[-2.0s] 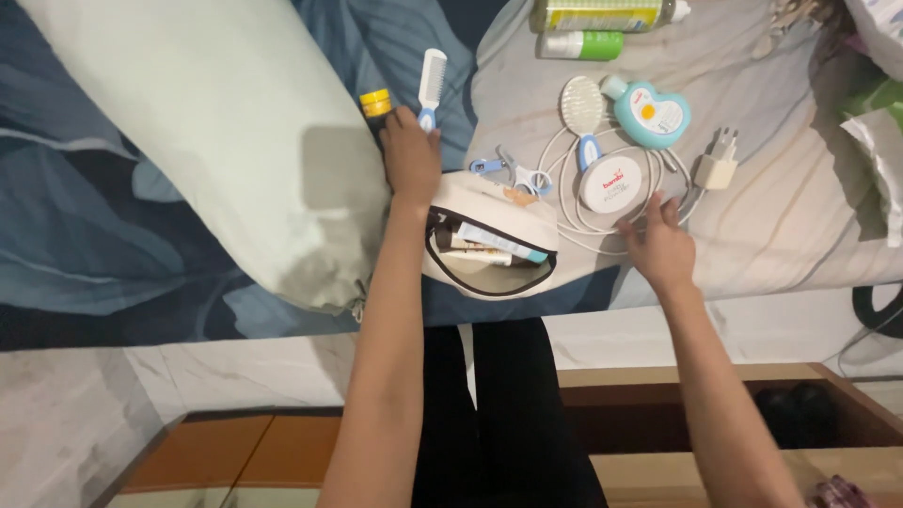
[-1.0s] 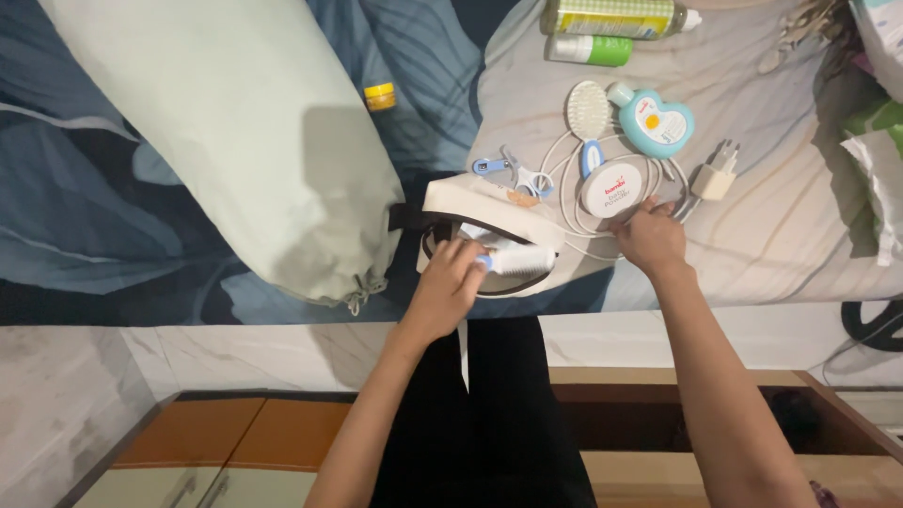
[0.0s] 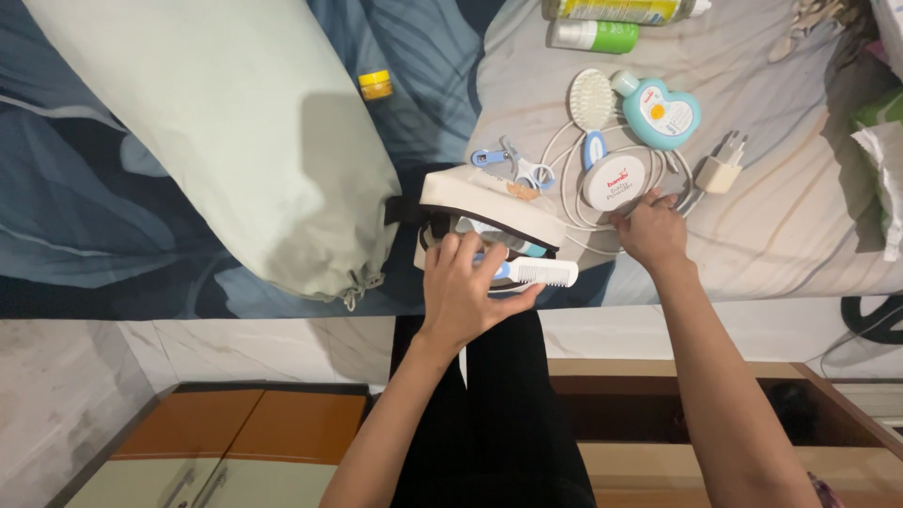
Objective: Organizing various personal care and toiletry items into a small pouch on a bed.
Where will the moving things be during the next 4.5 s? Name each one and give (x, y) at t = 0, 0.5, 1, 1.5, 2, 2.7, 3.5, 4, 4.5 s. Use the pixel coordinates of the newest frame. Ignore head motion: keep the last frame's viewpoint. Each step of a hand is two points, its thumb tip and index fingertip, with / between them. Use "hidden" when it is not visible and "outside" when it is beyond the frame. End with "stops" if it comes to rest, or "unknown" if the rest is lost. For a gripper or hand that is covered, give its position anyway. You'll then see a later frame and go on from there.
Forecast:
white and blue comb: (529, 271) (483, 257) (502, 258) (475, 269) stops
small yellow jar: (375, 85) (375, 85) (375, 85) (375, 85) (375, 85) (541, 267) (559, 334) (563, 350) (520, 345)
blue nail clipper: (488, 157) (488, 157) (488, 157) hidden hidden (562, 281) (485, 339) stops
left hand: (535, 286)/(500, 254) (470, 260)/(467, 245) (502, 269)/(493, 268) (491, 149)/(490, 132) (440, 101)/(427, 92) (544, 280)/(549, 264) (490, 343)/(503, 333) (485, 343)/(499, 335) (510, 340)/(505, 320)
right hand: (613, 217)/(660, 188) (614, 217)/(662, 189) (614, 218)/(663, 190) (611, 219)/(659, 190) (608, 219)/(655, 190) (620, 236)/(653, 203) (584, 345)/(569, 290) (609, 349)/(555, 298) (550, 356)/(545, 299)

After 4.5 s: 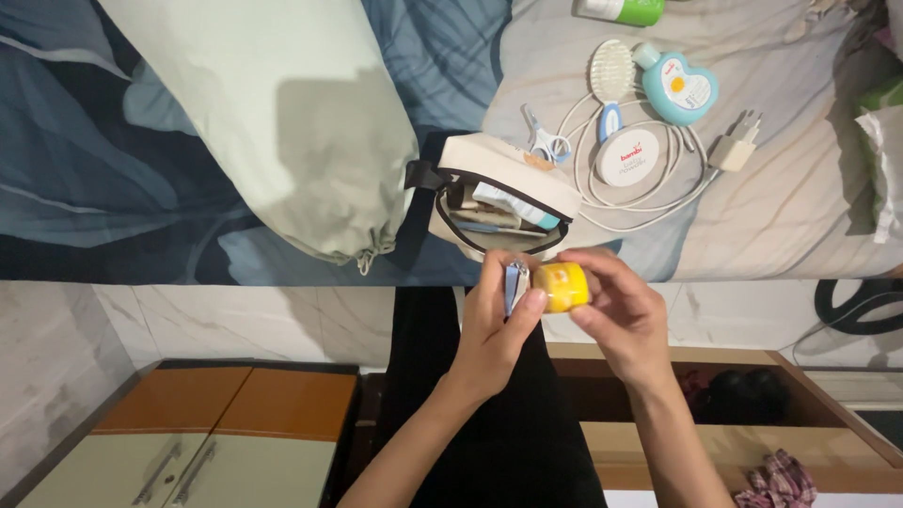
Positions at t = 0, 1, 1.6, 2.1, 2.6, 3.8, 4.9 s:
small yellow jar: (560, 286) (543, 279) (547, 279) (571, 273) (577, 279) (599, 286) (545, 264)
blue nail clipper: (514, 285) (508, 243) (526, 229) (534, 252) (543, 268) (542, 306) (485, 275)
left hand: (540, 290)/(533, 273) (522, 242)/(523, 221) (531, 233)/(544, 243) (554, 253)/(545, 242) (565, 274)/(555, 254) (597, 309)/(548, 296) (529, 281)/(491, 273)
right hand: (576, 309)/(571, 255) (541, 302)/(556, 258) (584, 311)/(597, 245) (573, 305)/(589, 250) (575, 308)/(594, 251) (639, 297)/(598, 261) (541, 291)/(589, 241)

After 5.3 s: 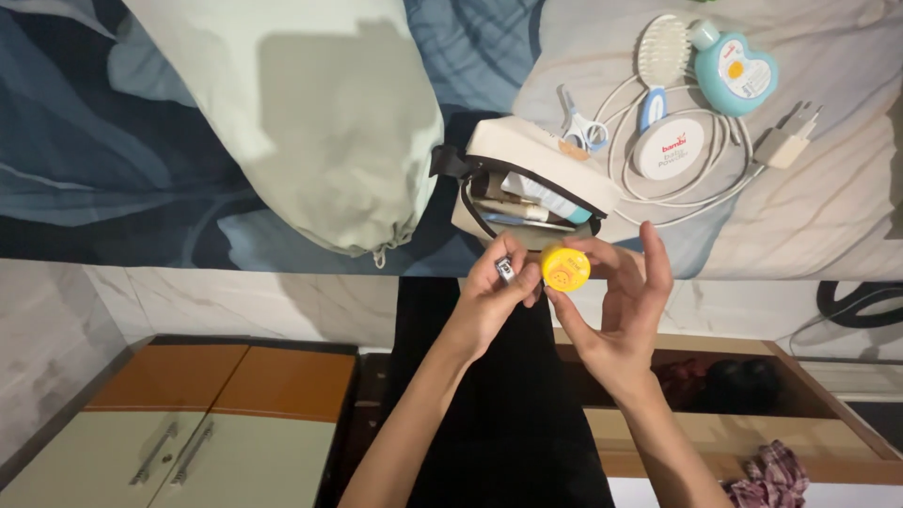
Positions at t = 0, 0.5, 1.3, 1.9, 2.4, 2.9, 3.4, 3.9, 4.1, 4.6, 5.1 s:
small yellow jar: (566, 268) (559, 238) (487, 176) stops
blue nail clipper: (505, 270) (482, 272) (468, 253) (518, 254) (570, 268) (577, 276) (585, 272) (601, 277) (598, 276) (586, 265) (592, 279)
left hand: (537, 268)/(517, 272) (503, 251)/(499, 258) (473, 260)/(474, 229) (516, 266)/(512, 240) (563, 275)/(569, 250) (570, 286)/(577, 260) (575, 277)/(576, 256) (596, 284)/(600, 264) (594, 285)/(596, 262) (584, 276)/(587, 247) (581, 288)/(590, 264)
right hand: (549, 292)/(648, 226) (551, 257)/(581, 214) (489, 196)/(492, 166) (525, 275)/(531, 248) (574, 287)/(583, 263) (609, 272)/(597, 280) (615, 271)/(576, 261) (631, 278)/(588, 266) (635, 276)/(587, 263) (614, 273)/(600, 281) (636, 275)/(645, 271)

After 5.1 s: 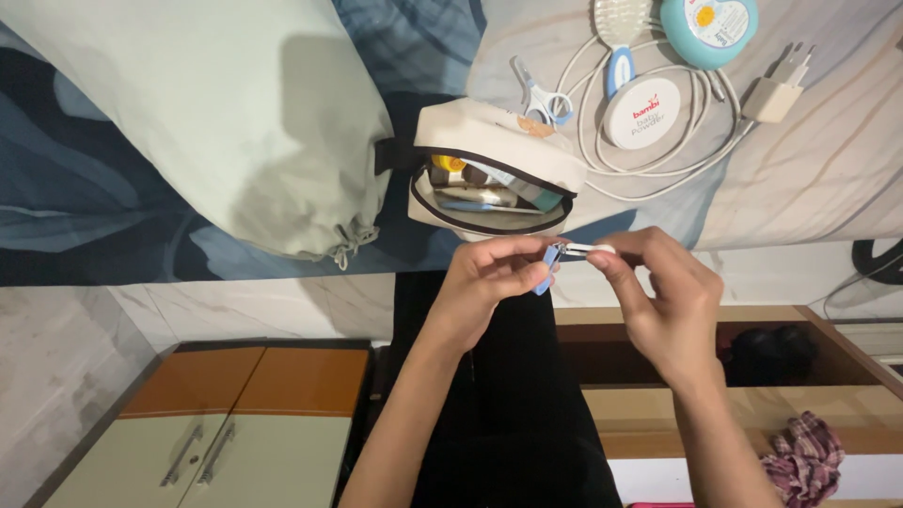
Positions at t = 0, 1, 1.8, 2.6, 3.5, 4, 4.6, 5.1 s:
blue nail clipper: (555, 261) (536, 264) (529, 250) (460, 192) (460, 192) (460, 192) (460, 192) hidden
small blue and white scissors: (542, 97) (542, 97) (542, 97) (542, 97) (497, 194) (474, 180) (468, 180) (485, 170)
white and blue hairbrush: (621, 31) (621, 31) (621, 31) (621, 31) (621, 31) (621, 31) (621, 31) (588, 23)
left hand: (543, 272)/(554, 245) (528, 265)/(541, 242) (520, 259)/(528, 228) (457, 234)/(450, 217) (470, 184)/(469, 183) (450, 194)/(448, 192) (445, 205)/(447, 198) (458, 197)/(459, 184)
right hand: (596, 254)/(607, 248) (552, 282)/(551, 266) (530, 267)/(544, 243) (498, 176)/(495, 155) (531, 205)/(528, 190) (521, 205)/(497, 180) (522, 192)/(504, 170) (613, 60)/(632, 41)

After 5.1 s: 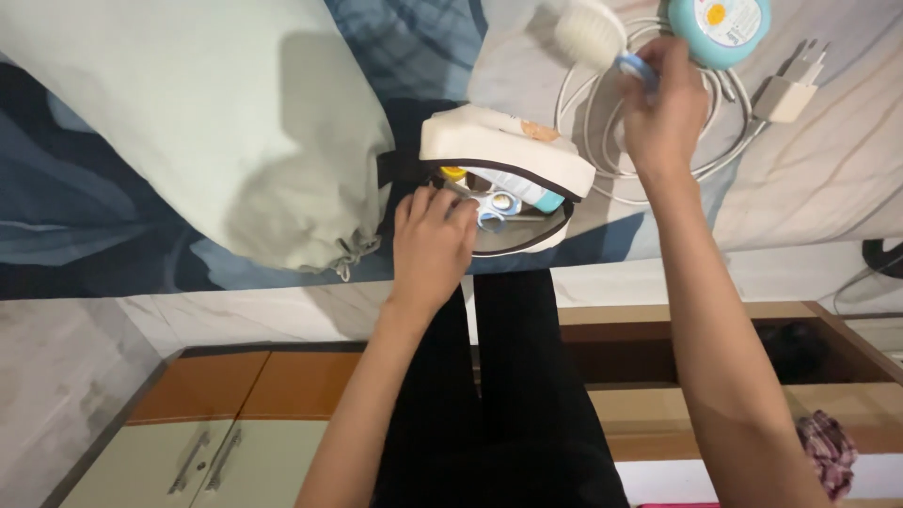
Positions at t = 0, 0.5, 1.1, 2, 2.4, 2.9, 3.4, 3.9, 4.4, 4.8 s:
white and blue hairbrush: (604, 45) (478, 211) (473, 204) stops
small green and white bottle: hidden hidden hidden (516, 216) (580, 177) hidden hidden hidden hidden hidden
turquoise heart-shaped bottle: (720, 23) (720, 23) (728, 14) (718, 9) (718, 9) (718, 9) (715, 34) (507, 206) (563, 181) (563, 181)
round white baby powder case: (652, 117) (652, 117) (652, 117) (652, 117) (652, 117) (652, 117) (652, 117) (652, 117) (652, 117) (654, 139)
left hand: (470, 223)/(471, 210) (436, 225)/(420, 195) (446, 231)/(427, 194) (479, 173)/(492, 124) (515, 192)/(514, 154) (488, 202)/(516, 163) (463, 219)/(463, 191) (454, 237)/(447, 202) (451, 218)/(421, 179) (449, 225)/(404, 194)
right hand: (628, 80)/(649, 61) (517, 225)/(519, 209) (666, 27)/outside (535, 236)/(548, 202) (570, 193)/(599, 171) (571, 186)/(575, 160) (678, 83)/(714, 6) (471, 239)/(472, 186) (580, 208)/(572, 181) (630, 143)/(682, 120)

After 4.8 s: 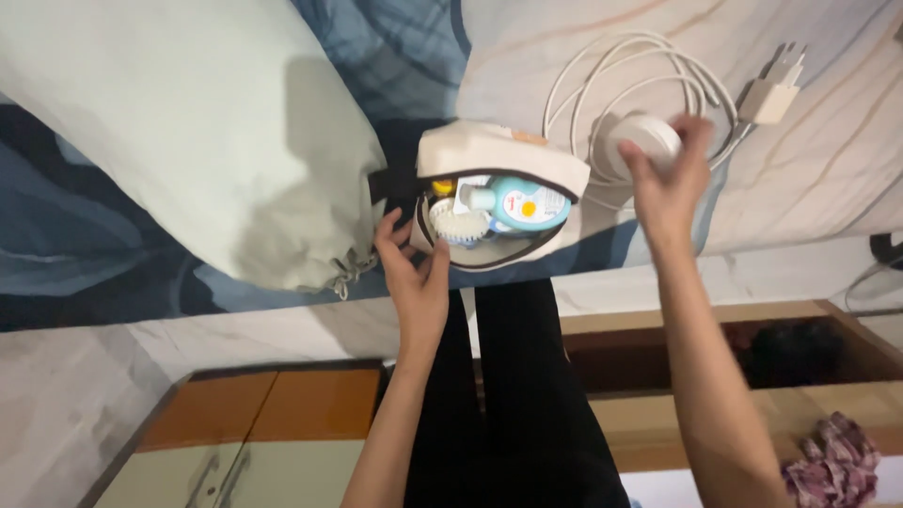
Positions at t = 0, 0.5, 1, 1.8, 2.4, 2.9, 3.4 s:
round white baby powder case: (642, 147) (460, 189) (464, 209) (473, 194) (473, 194) (473, 194) hidden
yellow-labelled oil bottle: hidden hidden hidden hidden (519, 263) (508, 258) (697, 263)
left hand: (443, 241)/(397, 212) (427, 215)/(402, 185) (421, 215)/(403, 184) (447, 240)/(400, 198) (490, 247)/(432, 230) (508, 276)/(433, 240) (477, 223)/(487, 201)
right hand: (620, 152)/(669, 127) (487, 223)/(461, 196) (478, 204)/(492, 177) unknown

